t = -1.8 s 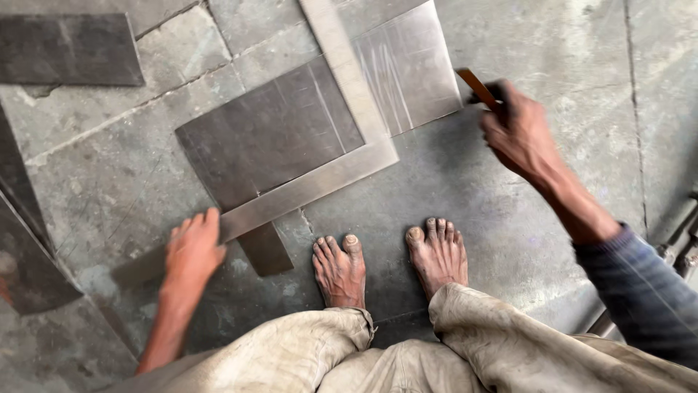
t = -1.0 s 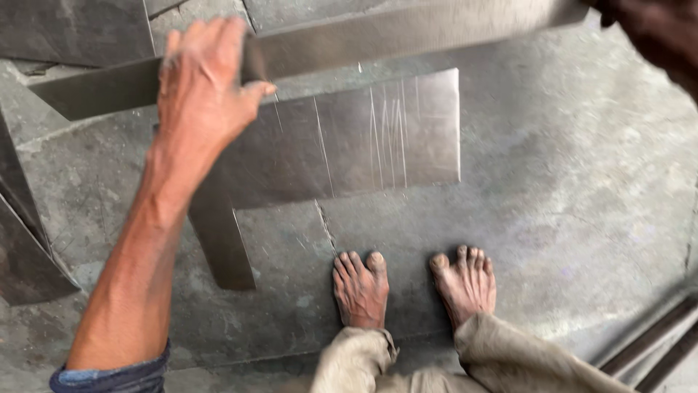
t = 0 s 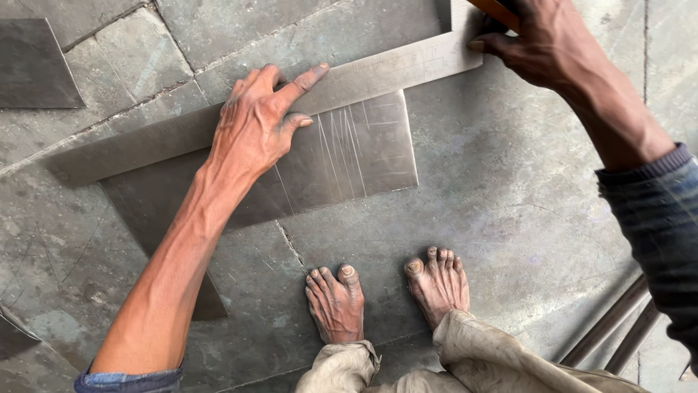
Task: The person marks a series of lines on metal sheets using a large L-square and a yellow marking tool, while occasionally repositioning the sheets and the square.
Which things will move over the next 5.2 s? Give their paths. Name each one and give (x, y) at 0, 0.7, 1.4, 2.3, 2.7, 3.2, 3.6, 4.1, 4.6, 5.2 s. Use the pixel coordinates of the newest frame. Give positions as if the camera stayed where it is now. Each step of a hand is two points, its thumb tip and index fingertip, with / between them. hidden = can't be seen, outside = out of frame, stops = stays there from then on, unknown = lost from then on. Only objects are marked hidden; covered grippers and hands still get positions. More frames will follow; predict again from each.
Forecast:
steel L-square: (327, 90) (322, 91) (323, 91) (325, 93) (317, 92) (319, 99) (329, 165) (329, 164) (325, 165) (324, 167)
yellow marking blade: (496, 11) (468, 94) (419, 105) (419, 110) (485, 265) (585, 375) (543, 133) (476, 110) (490, 135) (429, 177)
left hand: (306, 123)/(324, 69) (307, 118)/(325, 71) (310, 117)/(327, 70) (315, 119)/(331, 70) (312, 119)/(328, 66) (312, 132)/(316, 84) (317, 193)/(319, 151) (314, 190)/(323, 147) stops
right hand: (475, 43)/(482, 5) (469, 99)/(457, 83) (416, 116)/(404, 92) (409, 118)/(405, 96) (438, 198)/(436, 187) (428, 277)/(423, 266) (443, 236)/(441, 221) (460, 138)/(480, 119) (475, 140)/(479, 124) (417, 185)/(415, 166)

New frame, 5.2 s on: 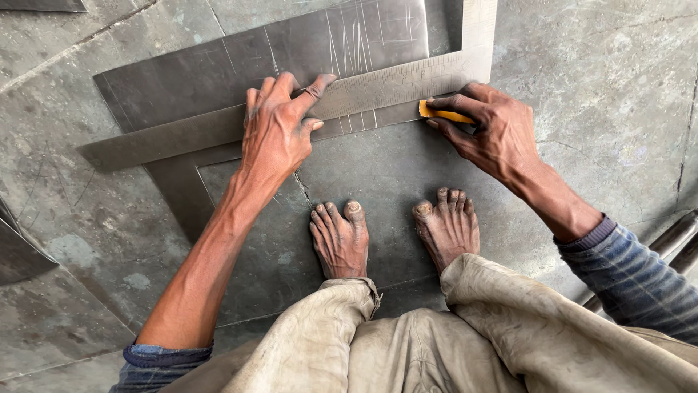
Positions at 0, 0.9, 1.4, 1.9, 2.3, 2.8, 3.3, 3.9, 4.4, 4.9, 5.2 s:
steel L-square: (333, 99) (331, 99) (333, 98) (306, 168) (292, 176) stops
yellow marking blade: (447, 114) (443, 115) (436, 140) (463, 105) (549, 58) (541, 91) (462, 46) (482, 29) (453, 31) (429, 94) (469, 122)
left hand: (322, 124)/(332, 77) (320, 123)/(332, 76) (320, 120)/(331, 73) (227, 200)/(218, 164) (212, 198)/(211, 182) (212, 197)/(211, 180) (214, 198)/(209, 180) (219, 202)/(208, 177) (217, 199)/(209, 178) stops
right hand: (433, 122)/(432, 101) (431, 126)/(431, 106) (432, 138)/(439, 121) (454, 122)/(462, 91) (548, 72)/(544, 59) (542, 91)/(544, 77) (472, 81)/(470, 35) (487, 58)/(488, 10) (467, 63)/(463, 18) (445, 110)/(437, 70) (466, 139)/(454, 94)

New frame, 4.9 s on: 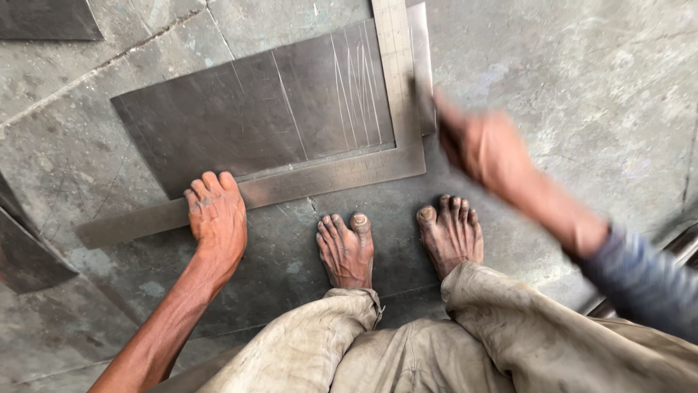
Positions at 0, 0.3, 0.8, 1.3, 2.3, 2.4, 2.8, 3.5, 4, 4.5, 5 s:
steel L-square: (300, 183) (300, 182) (302, 181) (307, 180) (303, 179) (304, 181) (303, 180) (291, 182) (270, 166) (269, 107) (331, 121)
scribed metal sheet with tab: (277, 107) (277, 107) (277, 107) (277, 107) (277, 107) (277, 107) (277, 107) (277, 107) (286, 100) (356, 77) (364, 78)
yellow marking blade: (425, 109) (463, 136) (448, 173) (428, 166) (435, 41) (431, 37) (447, 167) (464, 125) (441, 91) outside (486, 41)
left hand: (227, 203)/(220, 190) (226, 202)/(220, 189) (228, 201)/(225, 189) (230, 201)/(227, 185) (228, 200)/(224, 188) (228, 201)/(225, 190) (231, 194)/(225, 187) (218, 218)/(210, 189) (216, 231)/(190, 202) (230, 160)/(196, 138) (275, 154)/(281, 109)
right hand: (441, 124)/(432, 87) (460, 153)/(448, 110) (464, 195)/(456, 157) (448, 188)/(433, 140) (451, 71)/(445, 36) (447, 71)/(440, 35) (458, 191)/(449, 151) (477, 146)/(470, 125) (434, 125)/(443, 106) (521, 41)/(547, 11) (486, 62)/(499, 35)

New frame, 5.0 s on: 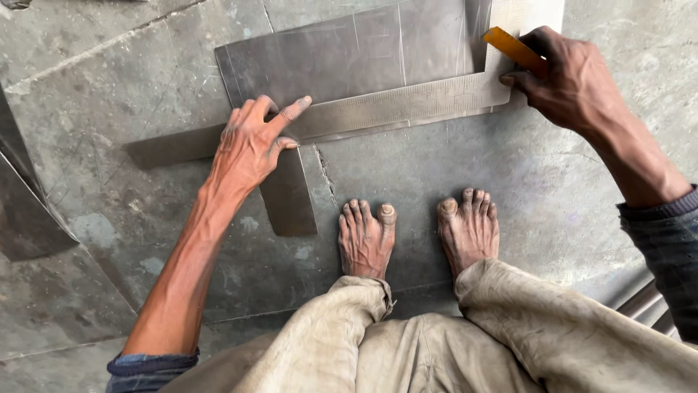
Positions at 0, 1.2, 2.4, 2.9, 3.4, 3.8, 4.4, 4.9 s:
steel L-square: (354, 115) (352, 114) (353, 118) (355, 115) (357, 105) (344, 16) stops
yellow marking blade: (516, 51) (442, 136) (435, 161) (442, 133) (531, 65) outside outside (447, 39)
left hand: (294, 142)/(307, 96) (297, 139)/(314, 100) (296, 143)/(312, 99) (295, 143)/(312, 101) (291, 138)/(306, 93) (271, 52)/(256, 5) (279, 50)/(254, 19) (274, 41)/(259, 17)
right hand: (514, 72)/(529, 47) (453, 150)/(442, 125) (441, 165)/(436, 146) (441, 145)/(439, 123) (497, 99)/(528, 65) outside outside (450, 52)/(442, 22)

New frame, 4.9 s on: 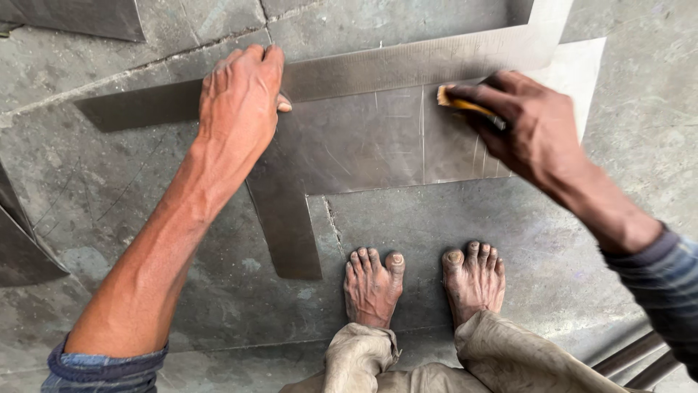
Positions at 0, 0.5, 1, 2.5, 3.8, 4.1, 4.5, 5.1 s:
steel L-square: (360, 72) (357, 72) (363, 78) (298, 209) (308, 212) stops
yellow marking blade: (465, 104) (463, 100) (477, 110) (452, 205) (449, 86) (449, 187) (460, 109) (476, 161)
left hand: (283, 94)/(268, 73) (287, 97)/(267, 73) (288, 99)/(269, 81) (224, 238)/(216, 217) (235, 235)/(228, 219) (235, 236)/(230, 216) (236, 239)/(229, 218) (233, 228)/(230, 213)
right hand: (467, 116)/(460, 86) (451, 110)/(453, 87) (466, 126)/(464, 103) (465, 217)/(449, 198) (460, 119)/(458, 78) (458, 217)/(456, 173) (470, 152)/(465, 107) (487, 194)/(484, 151)

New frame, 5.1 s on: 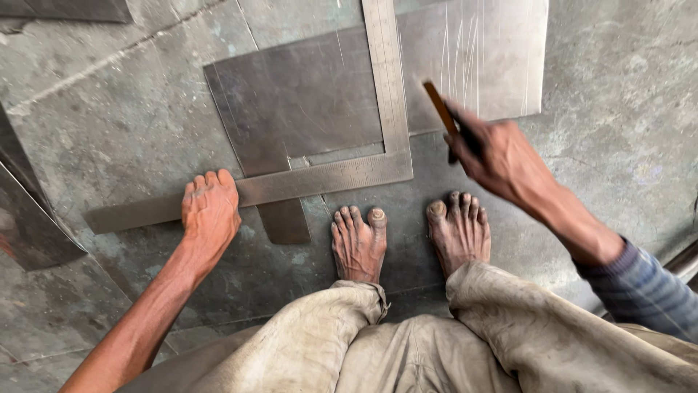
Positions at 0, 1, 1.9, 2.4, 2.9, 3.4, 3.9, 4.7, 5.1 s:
steel L-square: (298, 183) (298, 189) (295, 184) (300, 181) (299, 184) (300, 185) (301, 187) (247, 139) (248, 138)
yellow marking blade: (441, 108) (429, 60) (516, 84) (525, 89) (426, 59) (436, 179) (427, 92) (587, 60) (566, 54)
left hand: (227, 203)/(222, 188) (226, 210)/(221, 193) (229, 207)/(223, 189) (229, 200)/(225, 185) (230, 205)/(225, 187) (232, 211)/(225, 188) (231, 210)/(228, 193) (248, 212)/(224, 196) (258, 208)/(237, 196)
right hand: (454, 137)/(447, 99) (441, 95)/(438, 54) (506, 98)/(528, 70) (514, 100)/(532, 69) (439, 90)/(435, 50) (453, 195)/(433, 162) (439, 124)/(431, 83) (570, 79)/(588, 63) (546, 54)/(550, 65)

